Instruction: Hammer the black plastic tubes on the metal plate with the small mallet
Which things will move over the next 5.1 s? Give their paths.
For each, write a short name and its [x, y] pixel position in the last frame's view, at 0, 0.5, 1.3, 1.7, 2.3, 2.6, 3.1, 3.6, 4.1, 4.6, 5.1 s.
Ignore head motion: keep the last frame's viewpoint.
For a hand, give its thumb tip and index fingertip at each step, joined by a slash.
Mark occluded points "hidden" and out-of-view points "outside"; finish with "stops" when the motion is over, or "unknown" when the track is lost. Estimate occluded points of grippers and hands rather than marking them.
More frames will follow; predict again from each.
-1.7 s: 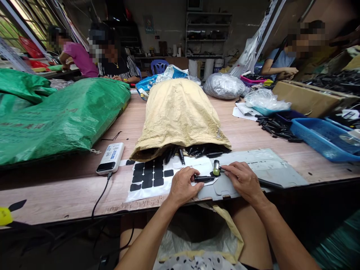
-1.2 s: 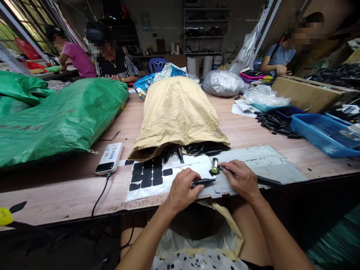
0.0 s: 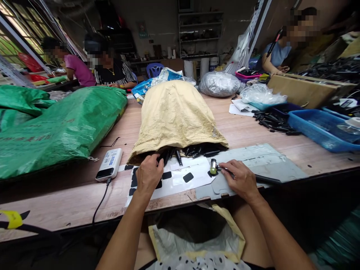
small mallet with yellow-green head and black handle: [220, 169] [221, 169] [220, 165] [213, 173] [216, 166] [220, 168] stops
black plastic tube: [161, 157] [172, 167] [199, 175] [197, 175] [198, 175] [199, 175] [199, 175] [219, 232] hidden hidden hidden
black plastic tube: [178, 157] [178, 157] [178, 157] [178, 157] [178, 157] [178, 157] [178, 157] [178, 157] [178, 157] [179, 156] [196, 178]
left hand: [162, 160]/[161, 157] [173, 169]/[171, 166] [196, 178]/[196, 175] [197, 178]/[196, 175] [195, 179]/[196, 174] [197, 179]/[196, 173] [196, 178]/[197, 174] [211, 234]/[216, 228] [205, 239]/[205, 234] [181, 159]/[177, 161] [198, 181]/[197, 178]
right hand: [224, 170]/[220, 165] [224, 169]/[220, 165] [225, 172]/[217, 162] [220, 178]/[210, 170] [222, 170]/[215, 164] [225, 168]/[219, 164] stops

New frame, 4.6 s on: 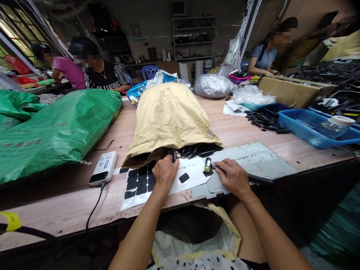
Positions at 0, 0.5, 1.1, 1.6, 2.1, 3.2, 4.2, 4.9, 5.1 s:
small mallet with yellow-green head and black handle: [215, 167] [214, 167] [208, 171] [202, 174] [214, 167] [214, 167] [214, 168] [211, 169] [205, 174]
black plastic tube: [174, 157] [192, 178] [191, 179] [190, 179] [191, 180] hidden hidden hidden hidden
black plastic tube: [162, 160] [162, 160] [162, 160] [162, 160] [162, 160] [162, 160] [189, 178] stops
left hand: [177, 160]/[172, 162] [193, 181]/[192, 178] [193, 182]/[192, 178] [193, 182]/[191, 178] [192, 183]/[192, 178] [196, 246]/[200, 233] [187, 181]/[187, 178] [191, 181]/[192, 177] [191, 182]/[192, 177]
right hand: [218, 168]/[214, 164] [218, 168]/[214, 163] [214, 175]/[205, 169] [208, 177]/[199, 172] [218, 167]/[212, 163] [218, 168]/[213, 164] [218, 167]/[213, 163] [216, 175]/[207, 167] [213, 177]/[203, 172]

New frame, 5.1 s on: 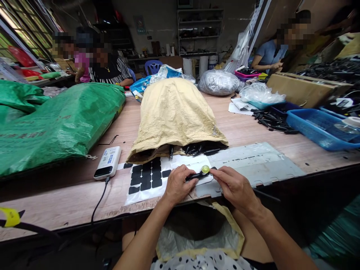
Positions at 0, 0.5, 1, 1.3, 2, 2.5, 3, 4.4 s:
small mallet with yellow-green head and black handle: [212, 173] [212, 169] [220, 165] [220, 164] [221, 165] [222, 165] [222, 164] [219, 167]
black plastic tube: [196, 176] [197, 176] [197, 177] [208, 196] hidden hidden hidden hidden
black plastic tube: [172, 152] [172, 152] [172, 152] [172, 152] [172, 152] [170, 150] [196, 175] [197, 177]
left hand: [196, 179]/[197, 174] [196, 179]/[197, 175] [194, 180]/[195, 176] [205, 204]/[205, 199] [201, 237]/[203, 230] [174, 150]/[170, 153] [197, 177]/[197, 174] [197, 178]/[198, 175]
right hand: [220, 176]/[210, 170] [217, 171]/[209, 165] [225, 165]/[219, 162] [225, 165]/[220, 161] [225, 165]/[220, 161] [225, 165]/[220, 161] [228, 164]/[220, 159] [224, 167]/[218, 164]

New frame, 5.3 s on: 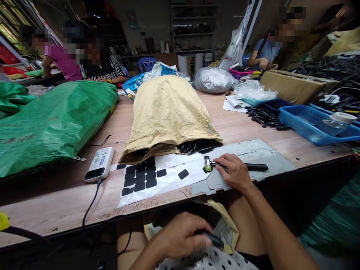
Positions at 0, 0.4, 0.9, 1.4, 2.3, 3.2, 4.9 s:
black plastic tube: hidden hidden hidden [195, 146] [190, 173] [190, 174] hidden
left hand: [209, 238]/[212, 234] [177, 230]/[180, 220] [208, 198]/[206, 202] [198, 146]/[195, 145] [191, 175]/[191, 172] [190, 176]/[190, 173] [207, 251]/[208, 238]
right hand: [218, 165]/[214, 161] [218, 165]/[214, 161] [218, 165]/[214, 161] [218, 165]/[215, 162] [220, 167]/[211, 158] [215, 166]/[206, 159] [218, 163]/[213, 160]

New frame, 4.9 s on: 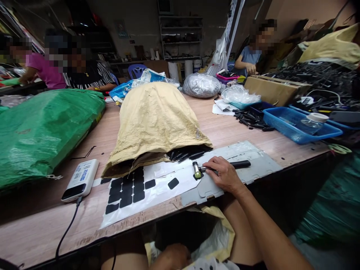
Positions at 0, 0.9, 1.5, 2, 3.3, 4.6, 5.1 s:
black plastic tube: hidden [184, 156] [177, 176] [179, 183] [179, 184] hidden hidden
left hand: [202, 266]/[203, 251] [187, 156]/[186, 155] [178, 177]/[178, 176] [182, 186]/[181, 182] [179, 186]/[180, 183] [182, 245]/[185, 235] [196, 159]/[196, 157]

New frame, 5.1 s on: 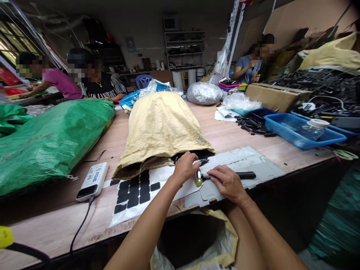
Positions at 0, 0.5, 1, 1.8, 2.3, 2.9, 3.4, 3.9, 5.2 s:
small mallet with yellow-green head and black handle: [206, 177] [206, 178] [206, 178] [200, 182] [195, 181] [201, 173] [202, 172] [202, 173] [202, 177]
black plastic tube: [201, 161] [201, 161] [205, 160] [185, 189] [186, 188] [186, 189] [212, 247] hidden hidden
left hand: [199, 163]/[199, 162] [192, 163]/[192, 162] [203, 165]/[202, 163] [185, 191]/[186, 187] [186, 192]/[184, 188] [184, 193]/[185, 189] [207, 249]/[212, 244] [183, 250]/[187, 238] [183, 166]/[183, 163]
right hand: [214, 177]/[207, 173] [213, 177]/[208, 174] [213, 177]/[208, 174] [212, 186]/[199, 178] [207, 189]/[192, 181] [209, 173]/[202, 170] [208, 174]/[202, 169] [208, 173]/[202, 169] [207, 177]/[203, 173]

